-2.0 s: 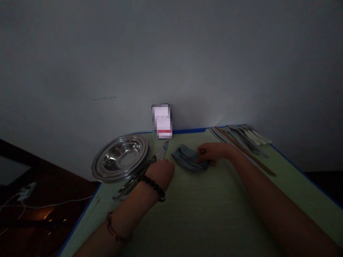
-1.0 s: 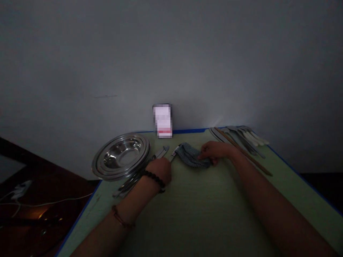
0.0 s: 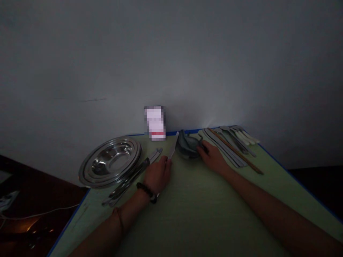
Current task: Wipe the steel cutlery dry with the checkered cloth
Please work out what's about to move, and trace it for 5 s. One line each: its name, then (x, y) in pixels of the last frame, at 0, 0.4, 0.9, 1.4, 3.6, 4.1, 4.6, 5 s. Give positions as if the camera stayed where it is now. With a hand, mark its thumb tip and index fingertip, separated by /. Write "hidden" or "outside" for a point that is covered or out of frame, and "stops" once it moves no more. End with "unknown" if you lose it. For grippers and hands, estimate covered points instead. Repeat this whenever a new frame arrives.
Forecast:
steel table knife: (169, 157) (171, 158) (173, 158) (176, 158) (184, 155) (188, 155) (197, 162) (197, 160)
blue-grey checkered cloth: (189, 146) (191, 145) (194, 144) (194, 146) hidden (195, 144) (205, 147) (200, 148)
left hand: (169, 161)/(169, 165) (171, 154)/(177, 160) (173, 155)/(171, 158) (174, 157)/(178, 158) (181, 164)/(177, 167) (182, 166)/(182, 169) (194, 193)/(186, 186) (197, 196)/(182, 192)
right hand: (197, 148)/(198, 150) (202, 147)/(201, 146) (204, 144)/(203, 141) (204, 146)/(204, 142) unknown

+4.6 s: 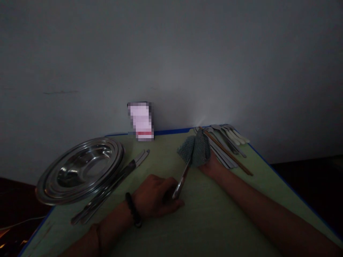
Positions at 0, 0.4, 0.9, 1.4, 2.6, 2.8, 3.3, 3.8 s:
steel table knife: (187, 166) (187, 165) (184, 162) (184, 157) (184, 158) (184, 158) (183, 158) (183, 156)
blue-grey checkered cloth: (195, 149) (190, 151) (185, 154) (183, 155) (180, 151) (180, 152) (179, 153) (178, 156)
left hand: (182, 202)/(174, 193) (185, 208)/(169, 201) (183, 199)/(168, 197) (182, 195)/(167, 196) (179, 187)/(181, 172) (179, 186)/(180, 172) (179, 186)/(178, 174) (178, 185)/(175, 177)
right hand: (197, 141)/(193, 143) (193, 144)/(191, 148) (186, 149)/(183, 153) (186, 152)/(179, 151) (181, 153)/(177, 152) (181, 154)/(177, 151) (180, 156)/(177, 153) (179, 158)/(177, 154)

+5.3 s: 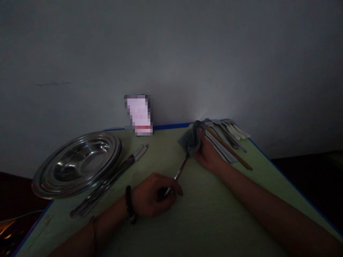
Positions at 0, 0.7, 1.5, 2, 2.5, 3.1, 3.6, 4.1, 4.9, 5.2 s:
blue-grey checkered cloth: (191, 139) (189, 139) (188, 143) (188, 141) (187, 142) (183, 145) stops
left hand: (173, 197)/(181, 197) (178, 192)/(182, 195) (179, 192)/(183, 195) (179, 191)/(184, 194) (179, 194)/(178, 203) (175, 187)/(185, 170) (175, 184)/(181, 161) (175, 184)/(179, 155) (175, 183)/(176, 153) (175, 183)/(183, 161)
right hand: (198, 129)/(192, 131) (197, 129)/(191, 131) (193, 131)/(190, 133) (197, 129)/(191, 132) (195, 130)/(190, 132) (188, 135)/(185, 137) (183, 143)/(181, 140) (181, 144)/(179, 142) (186, 136)/(182, 139) (183, 141)/(180, 140)

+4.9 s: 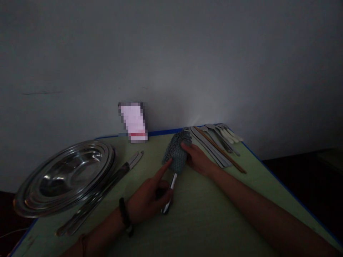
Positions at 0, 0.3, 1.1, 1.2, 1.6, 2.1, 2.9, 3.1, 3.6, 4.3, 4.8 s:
left hand: (171, 191)/(172, 160) (171, 191)/(179, 168) (172, 191)/(174, 163) (172, 191)/(175, 163) (172, 191)/(176, 164) (172, 191)/(176, 165) (171, 192)/(178, 167) (170, 196)/(182, 178) (173, 189)/(181, 172) (173, 193)/(181, 192) (172, 193)/(181, 171)
right hand: (181, 142)/(178, 145) (178, 147)/(175, 147) (181, 143)/(176, 146) (181, 143)/(175, 146) (180, 144)/(175, 147) (180, 145)/(175, 147) (182, 142)/(176, 145) (190, 135)/(183, 139) (181, 143)/(175, 149) (184, 140)/(180, 146) (182, 141)/(179, 146)

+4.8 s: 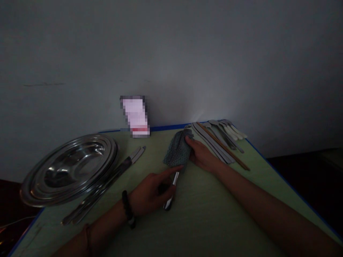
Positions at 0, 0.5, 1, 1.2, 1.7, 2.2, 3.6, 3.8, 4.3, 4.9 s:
steel table knife: (179, 168) (179, 169) (180, 168) (184, 165) (183, 163) (186, 176) (178, 177) (177, 173) stops
blue-grey checkered cloth: (178, 149) (179, 149) (181, 147) (187, 143) (185, 149) (183, 178) (179, 178) (178, 175) (176, 179) (176, 179)
left hand: (174, 188)/(183, 166) (174, 187)/(183, 167) (176, 192)/(185, 181) (176, 205)/(186, 187) (178, 193)/(168, 163) (159, 156)/(159, 164) (154, 171)/(154, 178) (153, 170)/(154, 174) (158, 176)/(159, 174) (159, 177)/(161, 177)
right hand: (185, 136)/(181, 141) (182, 142)/(178, 143) (190, 132)/(184, 136) (195, 132)/(188, 132) (186, 136)/(183, 141) (169, 169)/(168, 176) (181, 180)/(178, 172) (179, 176)/(177, 169) (182, 178)/(168, 171) (180, 178)/(170, 170)

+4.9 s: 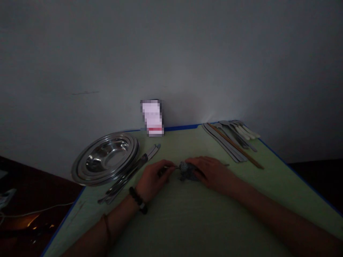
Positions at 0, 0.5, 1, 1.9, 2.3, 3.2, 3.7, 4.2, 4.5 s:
steel table knife: (192, 167) (192, 168) (193, 167) (193, 168) (193, 168) (193, 168) (193, 168) (196, 165) (199, 161)
blue-grey checkered cloth: (189, 172) (189, 174) (190, 173) (190, 174) (190, 174) (191, 174) (191, 174) (229, 178) (243, 173)
left hand: (174, 168)/(176, 169) (175, 173)/(177, 169) (173, 175)/(178, 169) (176, 175)/(176, 170) (174, 175)/(177, 170) (176, 174)/(179, 170) (176, 172)/(178, 172) (167, 158)/(169, 162) (163, 156)/(167, 159)
right hand: (193, 171)/(184, 164) (195, 173)/(182, 168) (195, 173)/(182, 167) (192, 175)/(182, 168) (192, 175)/(182, 167) (194, 172)/(185, 165) (193, 172)/(189, 167) (217, 173)/(213, 176) (229, 168)/(226, 172)

